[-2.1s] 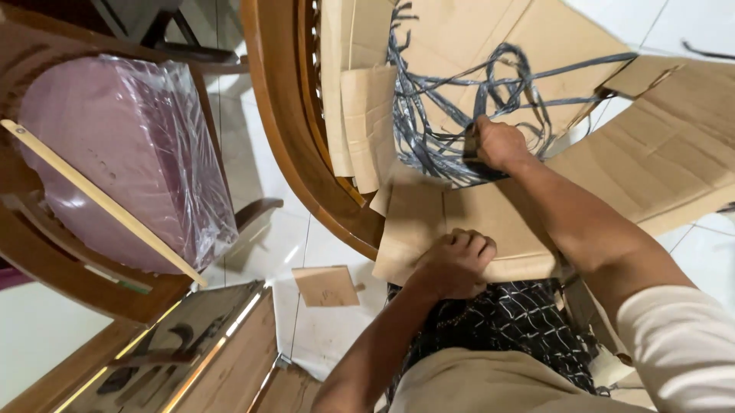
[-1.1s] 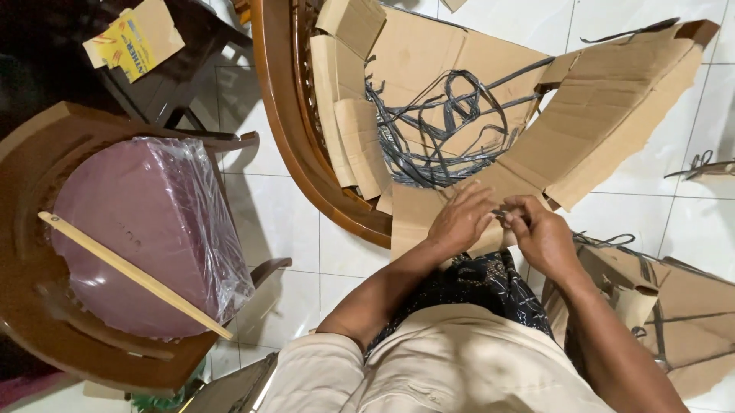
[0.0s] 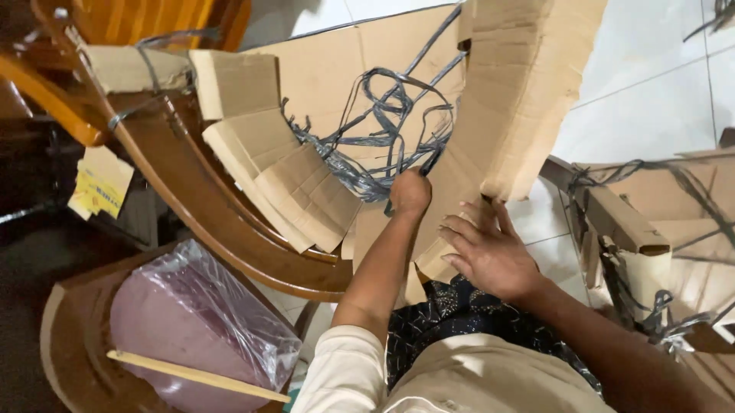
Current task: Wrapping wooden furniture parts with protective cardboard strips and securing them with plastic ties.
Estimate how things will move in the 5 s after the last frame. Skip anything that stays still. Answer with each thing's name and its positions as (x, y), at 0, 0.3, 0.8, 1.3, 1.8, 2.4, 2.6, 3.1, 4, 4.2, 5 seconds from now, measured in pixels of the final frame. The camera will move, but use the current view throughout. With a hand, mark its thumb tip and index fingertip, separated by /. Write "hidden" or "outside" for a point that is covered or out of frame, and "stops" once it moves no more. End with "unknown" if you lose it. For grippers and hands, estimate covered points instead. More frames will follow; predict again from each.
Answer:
wide brown cardboard strip: (477, 161) (471, 194) (389, 181) (434, 185) (473, 166) (475, 158) stops
grey plastic tie: (427, 166) (435, 158) hidden hidden hidden (455, 226) (457, 222) (463, 227) (480, 241) (489, 229) (473, 229)
left hand: (418, 175)/(418, 173) (436, 175)/(435, 177) (451, 183)/(451, 183) (431, 183)/(423, 187) (459, 229)/(459, 218) (521, 286)/(521, 276) (531, 270)/(532, 259) (548, 283)/(551, 272) (482, 239)/(479, 236) (479, 237)/(485, 233) (472, 216)/(467, 218)
right hand: (446, 254)/(443, 229) (440, 251)/(441, 228) (501, 206)/(511, 188) (458, 211)/(452, 209) (478, 227)/(478, 234) (489, 246)/(485, 242) (492, 242)/(488, 240) (476, 235)/(470, 238) (482, 255)/(482, 257) (480, 256)/(485, 255) (478, 244)/(481, 228)

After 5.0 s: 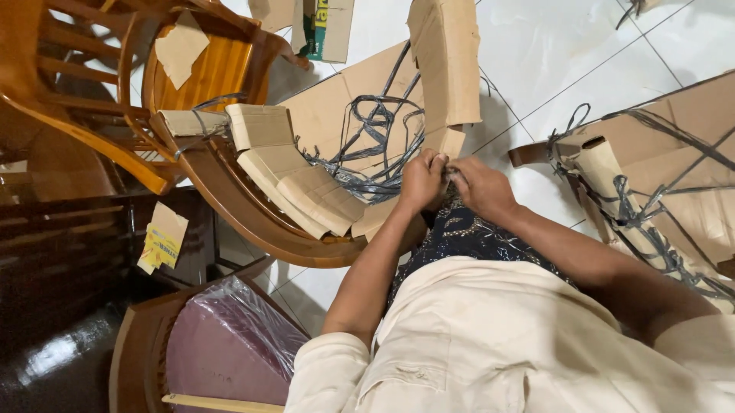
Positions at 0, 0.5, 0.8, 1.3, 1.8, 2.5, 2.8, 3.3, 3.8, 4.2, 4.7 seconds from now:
grey plastic tie: (448, 170) (443, 168) (440, 177) (437, 172) (456, 177) (458, 169) (449, 168) (437, 156) (440, 148) (443, 160) (444, 160)
left hand: (445, 160)/(444, 167) (438, 153)/(440, 146) (444, 180)/(438, 173) (442, 183)/(437, 187) (447, 175)/(445, 182) (454, 181)/(453, 178) (454, 180)/(450, 180) (445, 165)/(437, 159) (448, 176)/(435, 154) (446, 177)/(442, 153) (443, 179)/(443, 167)
right hand: (452, 177)/(451, 162) (444, 180)/(443, 178) (447, 177)/(441, 178) (447, 173)/(445, 174) (473, 183)/(476, 188) (472, 155)/(459, 156) (455, 168)/(453, 170) (453, 169)/(453, 164) (450, 165)/(448, 157) (449, 171)/(445, 166) (453, 177)/(451, 176)

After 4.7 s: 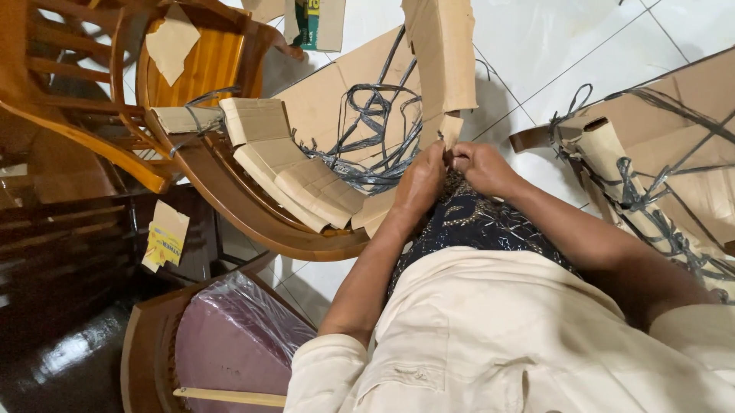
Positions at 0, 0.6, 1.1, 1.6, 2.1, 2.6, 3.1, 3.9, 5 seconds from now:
wide brown cardboard strip: (443, 115) (443, 115) (443, 115) (442, 125) (444, 132) (451, 139) (457, 141) (475, 137) (475, 137)
creased brown cardboard strip: (266, 159) (266, 159) (266, 159) (266, 159) (266, 159) (255, 174) (268, 169) (251, 172) (229, 158)
grey plastic tie: (443, 147) (434, 158) (442, 163) (444, 152) stops
left hand: (443, 166)/(442, 154) (443, 167)/(438, 172) (435, 176)/(428, 177) (416, 240)/(391, 214) (411, 235)/(393, 217) (333, 236)/(321, 220) (285, 206)/(266, 209) (270, 193)/(268, 190) (198, 153)/(190, 156)
right hand: (453, 164)/(451, 163) (449, 165)/(447, 162) (461, 153)/(464, 156) (509, 183)/(503, 182) (438, 207)/(445, 195) (415, 207)/(423, 205) (417, 211)/(439, 236) (302, 241)/(303, 205) (290, 223)/(279, 204)

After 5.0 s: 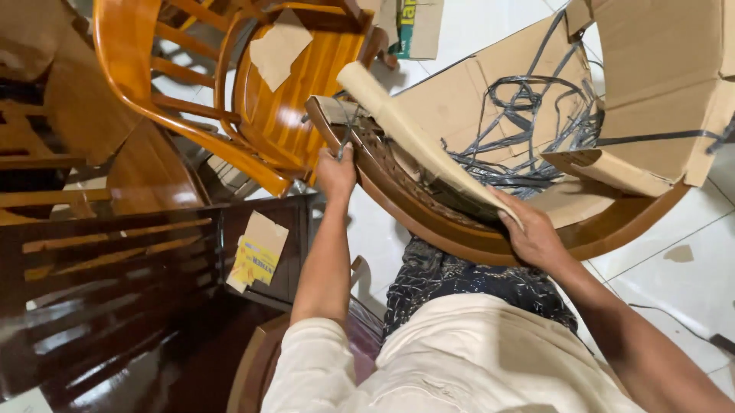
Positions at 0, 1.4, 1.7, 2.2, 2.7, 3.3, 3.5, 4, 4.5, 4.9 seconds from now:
creased brown cardboard strip: (419, 143) (383, 170) stops
grey plastic tie: (346, 138) (323, 159) (333, 154) (376, 179) (354, 173) (425, 184) (416, 151) (430, 151) (585, 114) (466, 83)
left hand: (352, 146)/(337, 150) (320, 165)/(329, 167) (321, 169)/(333, 173) (365, 199)/(370, 200) (350, 169)/(359, 169) (404, 196)/(416, 194) (342, 164)/(341, 180) (328, 162)/(332, 172) (322, 193)/(328, 202) (346, 217)/(352, 220)
right hand: (505, 218)/(495, 194) (425, 248)/(427, 219) (404, 221)/(404, 201) (356, 178)/(350, 186) (363, 192)/(362, 204) (456, 112)/(446, 122) (526, 93)/(517, 103) (586, 87)/(572, 94) (645, 59)/(644, 63) (484, 91)/(475, 104)

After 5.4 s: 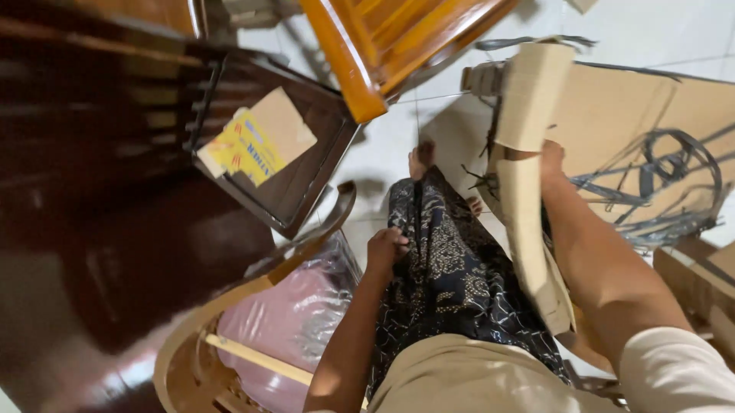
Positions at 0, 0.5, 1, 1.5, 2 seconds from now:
grey plastic tie: (560, 167) (478, 175) (491, 156) (477, 194) (501, 219)
left hand: (398, 228)/(400, 230) (468, 178)/(469, 179) (480, 151)/(482, 151) (462, 200)/(473, 202) (488, 220)/(501, 217)
right hand: (517, 144)/(517, 147) (500, 145)/(504, 149) (521, 171)/(527, 177) (524, 203)/(527, 201) (528, 229)/(529, 231)

